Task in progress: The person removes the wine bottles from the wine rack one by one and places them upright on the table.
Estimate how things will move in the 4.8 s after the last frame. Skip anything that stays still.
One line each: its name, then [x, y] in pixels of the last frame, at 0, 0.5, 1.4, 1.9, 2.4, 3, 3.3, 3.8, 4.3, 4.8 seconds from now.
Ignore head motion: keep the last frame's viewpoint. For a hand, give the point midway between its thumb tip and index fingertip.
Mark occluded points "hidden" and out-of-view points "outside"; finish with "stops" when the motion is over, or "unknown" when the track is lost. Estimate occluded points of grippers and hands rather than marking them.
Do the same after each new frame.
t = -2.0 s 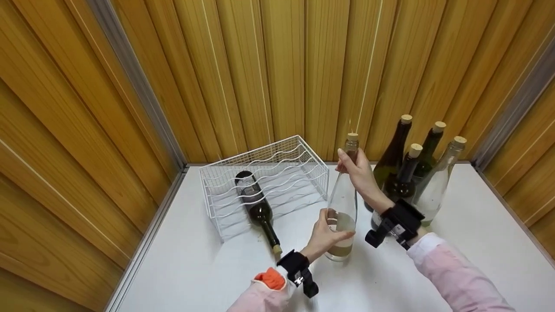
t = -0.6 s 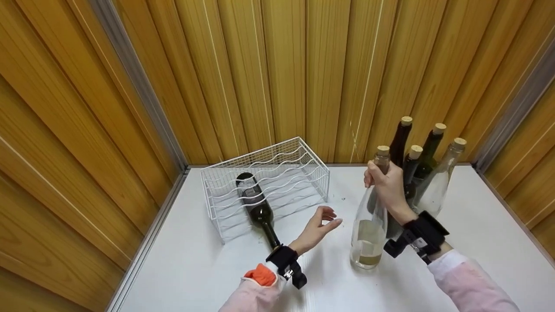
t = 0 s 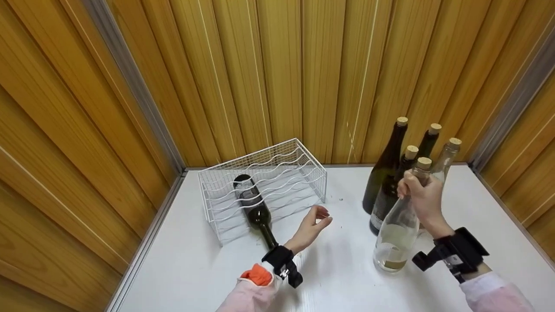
clear glass wine bottle: [400, 227] [424, 224] [438, 222] stops
left hand: [334, 218] [333, 219] [330, 220] [331, 219] [330, 216] [331, 208] [324, 202] [273, 184] [220, 184] [206, 197]
right hand: [410, 181] [443, 179] [456, 182] [455, 180] [471, 172] [428, 166] [363, 180] [335, 195] [329, 207] [318, 216]

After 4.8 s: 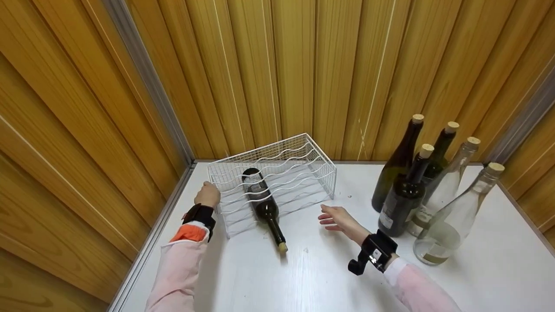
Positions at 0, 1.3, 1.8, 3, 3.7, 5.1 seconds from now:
dark green wine bottle with gray label: [264, 203] [263, 203] [262, 202] [272, 208] [288, 219] [338, 225]
right hand: [327, 212] [272, 229] [268, 230] [290, 237] [312, 245] [373, 246]

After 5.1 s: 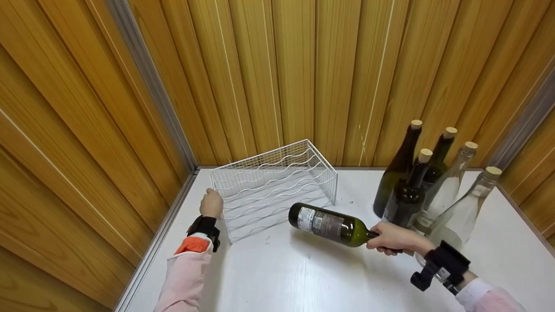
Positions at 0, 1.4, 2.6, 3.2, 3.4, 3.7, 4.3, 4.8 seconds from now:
dark green wine bottle with gray label: [338, 229] [352, 230] [354, 234] [352, 239] [352, 240] [351, 243] [344, 242] [337, 233]
left hand: [217, 199] [225, 183] [340, 237] [339, 244] [338, 245] [338, 250] [331, 250] [326, 246]
right hand: [375, 251] [393, 247] [395, 249] [394, 253] [392, 254] [393, 257] [376, 244] [378, 181]

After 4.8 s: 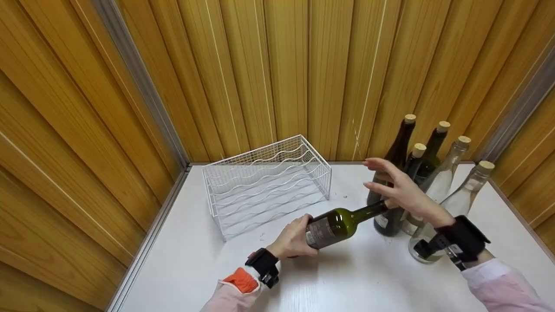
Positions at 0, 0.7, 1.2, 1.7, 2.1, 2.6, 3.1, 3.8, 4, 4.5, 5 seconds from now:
dark green wine bottle with gray label: [331, 228] [332, 220] [337, 219] [342, 222] [344, 222] [348, 224] [358, 229] [391, 229] [398, 228] [406, 225] [408, 224]
left hand: [321, 242] [330, 238] [338, 239] [343, 242] [345, 242] [349, 244] [347, 244] [338, 244] stops
right hand: [372, 176] [382, 166] [366, 175] [359, 173] [359, 176] [363, 178] [370, 183] [403, 185] [411, 186] [419, 185] [421, 187]

